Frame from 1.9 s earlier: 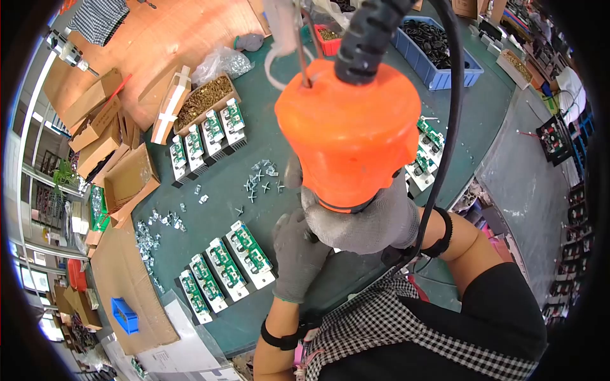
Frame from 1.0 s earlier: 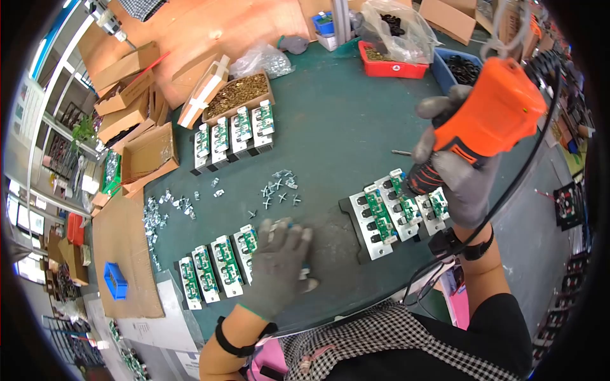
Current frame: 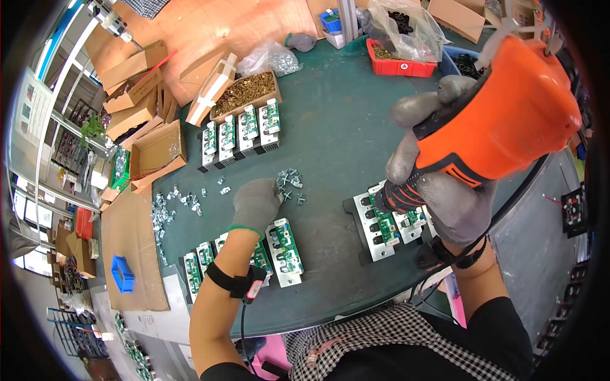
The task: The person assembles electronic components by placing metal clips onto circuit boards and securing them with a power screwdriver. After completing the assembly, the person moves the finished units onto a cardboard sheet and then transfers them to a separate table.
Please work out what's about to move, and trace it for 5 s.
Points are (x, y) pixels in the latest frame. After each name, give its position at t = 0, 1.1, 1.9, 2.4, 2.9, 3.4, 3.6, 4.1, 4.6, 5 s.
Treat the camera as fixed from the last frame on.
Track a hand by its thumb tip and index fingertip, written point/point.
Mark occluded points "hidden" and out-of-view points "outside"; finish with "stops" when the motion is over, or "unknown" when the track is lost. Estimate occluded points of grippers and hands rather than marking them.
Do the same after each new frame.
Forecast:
orange power screwdriver: (481, 131) (485, 134) (439, 124) (388, 108) (403, 120) (410, 122) (407, 119) (414, 116) (402, 116) (409, 119)
small metal clip with screw: (281, 194) (353, 205) (362, 210) hidden hidden hidden hidden hidden hidden hidden
left hand: (279, 199)/(273, 196) (357, 216)/(355, 200) (364, 214)/(360, 203) (362, 219)/(348, 202) (363, 216)/(355, 192) (373, 216)/(369, 186) (368, 228)/(367, 199) (396, 242)/(377, 212) (403, 240)/(390, 225) (366, 223)/(355, 203)
right hand: (407, 168)/(433, 81) (425, 171)/(441, 77) (384, 169)/(391, 110) (370, 161)/(379, 104) (373, 169)/(381, 114) (378, 171)/(385, 117) (378, 172)/(383, 116) (371, 168)/(377, 114) (375, 174)/(382, 117) (369, 173)/(374, 118)

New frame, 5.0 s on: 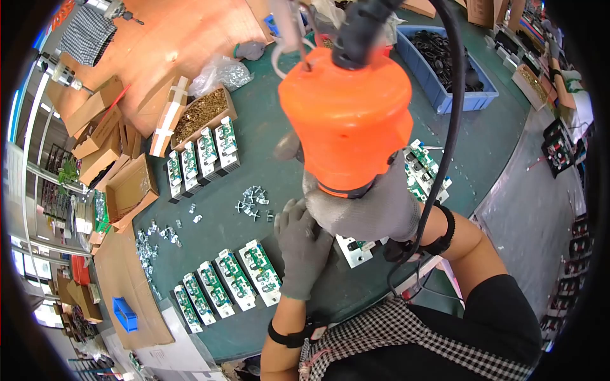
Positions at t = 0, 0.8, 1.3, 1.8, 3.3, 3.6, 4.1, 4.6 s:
orange power screwdriver: (347, 126) (361, 124) (424, 122) (488, 171) (391, 172) (391, 184) (499, 86) (449, 116)
green circuit board on heat sink: (355, 246) (355, 246) (355, 246) (355, 246) hidden hidden (352, 234) (284, 258)
small metal clip with screw: hidden hidden (286, 211) (327, 232) hidden hidden hidden hidden
left hand: (338, 230)/(323, 212) (332, 220)/(325, 208) (288, 217)/(285, 210) (320, 238)/(334, 227) (345, 251)/(338, 234) (346, 249)/(337, 233) (370, 265)/(367, 211) (311, 252)/(299, 222)
right hand: (310, 196)/(303, 135) (309, 192)/(299, 132) (339, 197)/(322, 130) (435, 224)/(438, 126) (329, 252)/(325, 170) (330, 258)/(317, 188) (452, 114)/(451, 53) (416, 143)/(415, 111)

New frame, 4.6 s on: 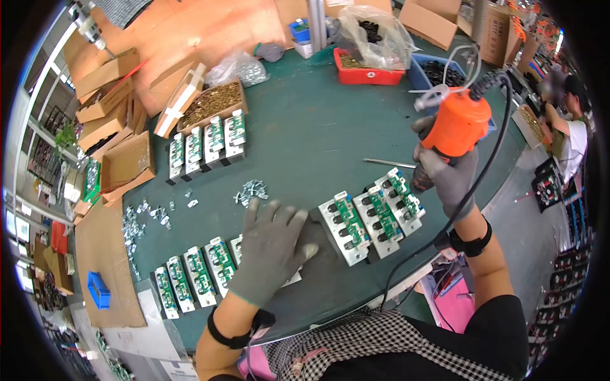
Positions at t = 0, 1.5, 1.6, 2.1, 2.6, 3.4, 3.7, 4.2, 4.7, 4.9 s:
orange power screwdriver: (452, 135) (432, 167) (432, 164) (420, 169) (403, 146) (448, 155) (442, 149) (376, 136) (339, 130) (316, 125)
small metal clip with screw: hidden (320, 238) (310, 235) (300, 236) (304, 225) (309, 227) (313, 229) (312, 229) hidden hidden
left hand: (308, 248)/(301, 217) (324, 247)/(320, 225) (319, 245)/(314, 226) (305, 246)/(298, 231) (312, 241)/(307, 221) (311, 238)/(308, 221) (314, 239)/(311, 219) (310, 240)/(309, 227) (309, 231)/(302, 225) (307, 226)/(298, 217)
right hand: (420, 155)/(423, 128) (381, 210)/(383, 92) (382, 216)/(385, 93) (356, 224)/(375, 107) (321, 201)/(335, 120) (385, 208)/(392, 90) (372, 206)/(375, 121) (322, 186)/(319, 139) (298, 197)/(298, 130) (289, 189)/(286, 147)

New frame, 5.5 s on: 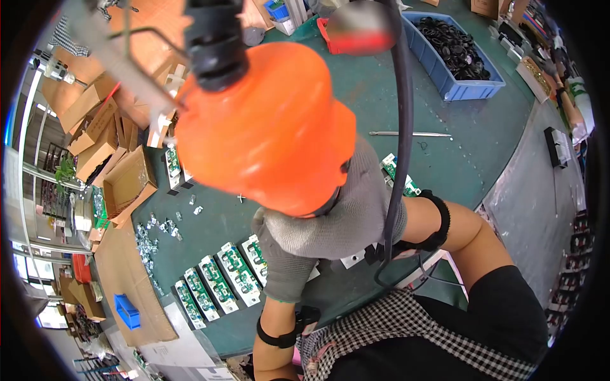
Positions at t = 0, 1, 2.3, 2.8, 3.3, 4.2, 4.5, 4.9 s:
orange power screwdriver: (274, 133) (310, 116) (288, 125) (425, 145) (467, 212) (444, 204) (425, 197) (380, 175)
small metal clip with screw: hidden hidden hidden (255, 203) (316, 239) (320, 241) (329, 248) hidden
left hand: (314, 232)/(301, 209) (326, 227)/(320, 199) (310, 217)/(303, 207) (259, 209)/(252, 201) (323, 251)/(312, 230) (325, 256)/(315, 239) (329, 252)/(323, 238) (333, 251)/(327, 238)
right hand: (273, 215)/(261, 158) (281, 206)/(272, 157) (260, 203)/(240, 145) (322, 232)/(327, 69) (374, 275)/(378, 159) (317, 267)/(303, 235) (319, 257)/(308, 214) (302, 243)/(294, 187)

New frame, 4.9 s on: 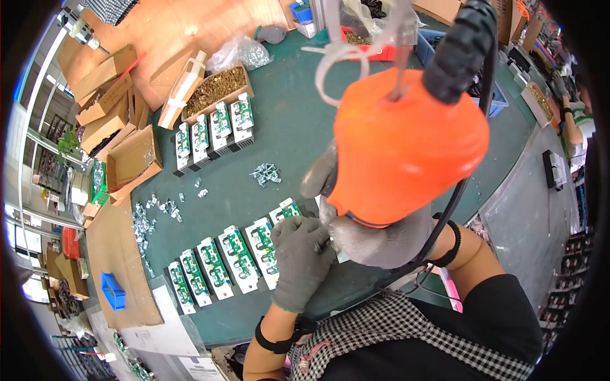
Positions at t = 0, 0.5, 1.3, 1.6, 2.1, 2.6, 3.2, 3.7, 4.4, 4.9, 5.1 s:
orange power screwdriver: (400, 152) (386, 179) (476, 96) (487, 83) (527, 98) (526, 98) (532, 95) (533, 99) (463, 107) (414, 94) (416, 93)
small metal clip with screw: hidden hidden hidden (274, 175) (345, 191) (351, 193) (354, 193) (350, 190) (365, 194) hidden hidden
left hand: (339, 239)/(334, 226) (339, 238)/(333, 223) (264, 186)/(252, 186) (278, 183)/(269, 179) (345, 197)/(349, 190) (355, 199)/(358, 193) (352, 200)/(354, 195) (350, 200)/(354, 189) (360, 199)/(359, 187) (363, 204)/(355, 191) (365, 205)/(359, 181)
right hand: (324, 213)/(328, 154) (316, 237)/(313, 166) (423, 155)/(428, 58) (438, 134)/(436, 44) (508, 136)/(490, 40) (513, 133)/(491, 36) (524, 129)/(501, 34) (527, 127)/(504, 32) (409, 150)/(407, 106) (377, 151)/(385, 90) (379, 153)/(385, 92)

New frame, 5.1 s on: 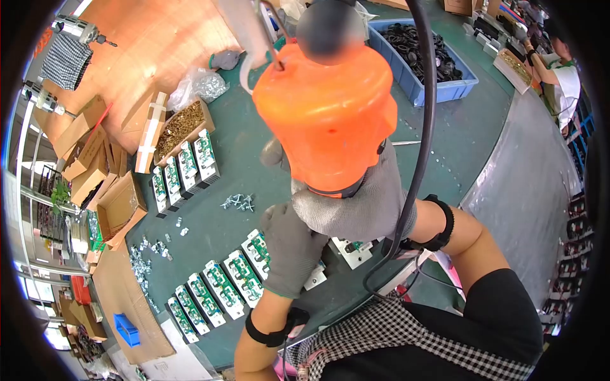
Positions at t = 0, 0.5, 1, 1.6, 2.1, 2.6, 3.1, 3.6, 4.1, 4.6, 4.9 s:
orange power screwdriver: (326, 119) (329, 117) (327, 119) (316, 121) (314, 123) (324, 116) (302, 117) (304, 117) (303, 128) (348, 138) (337, 122)
left hand: (327, 226)/(316, 203) (325, 232)/(327, 205) (334, 228)/(318, 201) (339, 233)/(324, 207) (330, 222)/(316, 202) (370, 242)/(343, 212) (373, 241)/(355, 218) (370, 243)/(351, 218) (327, 220)/(313, 201) (325, 223)/(319, 212) (307, 221)/(303, 212)
right hand: (295, 195)/(286, 131) (299, 189)/(290, 149) (299, 193)/(291, 125) (295, 200)/(285, 134) (292, 199)/(286, 138) (296, 193)/(290, 133) (299, 190)/(300, 125) (299, 193)/(300, 130) (285, 197)/(278, 139) (291, 204)/(283, 130) (284, 210)/(252, 156)

